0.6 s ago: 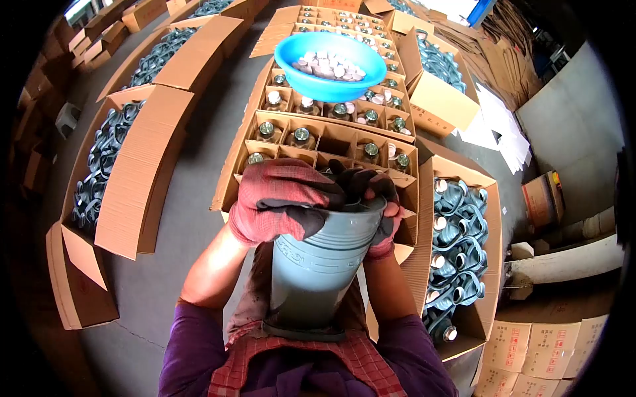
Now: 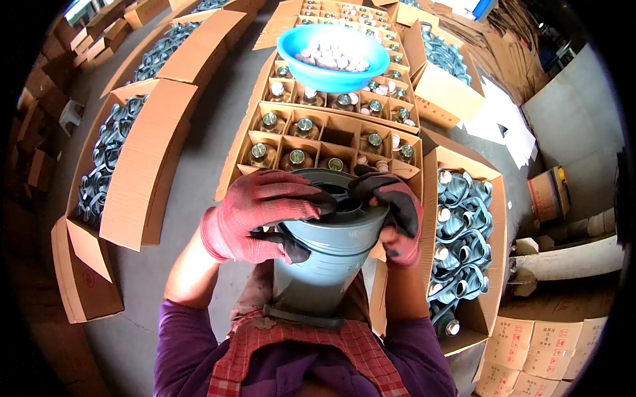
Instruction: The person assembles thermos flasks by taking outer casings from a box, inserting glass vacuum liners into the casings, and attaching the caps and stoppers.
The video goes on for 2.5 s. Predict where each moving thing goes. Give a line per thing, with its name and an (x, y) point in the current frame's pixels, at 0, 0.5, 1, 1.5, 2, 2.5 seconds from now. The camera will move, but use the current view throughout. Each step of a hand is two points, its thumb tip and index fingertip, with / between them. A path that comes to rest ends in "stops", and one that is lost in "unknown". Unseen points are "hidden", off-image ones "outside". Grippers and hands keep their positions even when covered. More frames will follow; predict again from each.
gray-blue thermos casing with dark base: (320, 250) (304, 252) (313, 250) (314, 242) (327, 278) (358, 290)
left hand: (297, 265)/(311, 210) (304, 237)/(301, 187) (344, 218)/(341, 177) (292, 209)/(305, 181) (335, 208)/(360, 222) (351, 239)/(360, 230)
right hand: (381, 242)/(377, 194) (351, 190)/(343, 180) (392, 161)/(342, 139) (388, 204)/(348, 177) (375, 290)/(348, 280) (415, 266)/(420, 232)

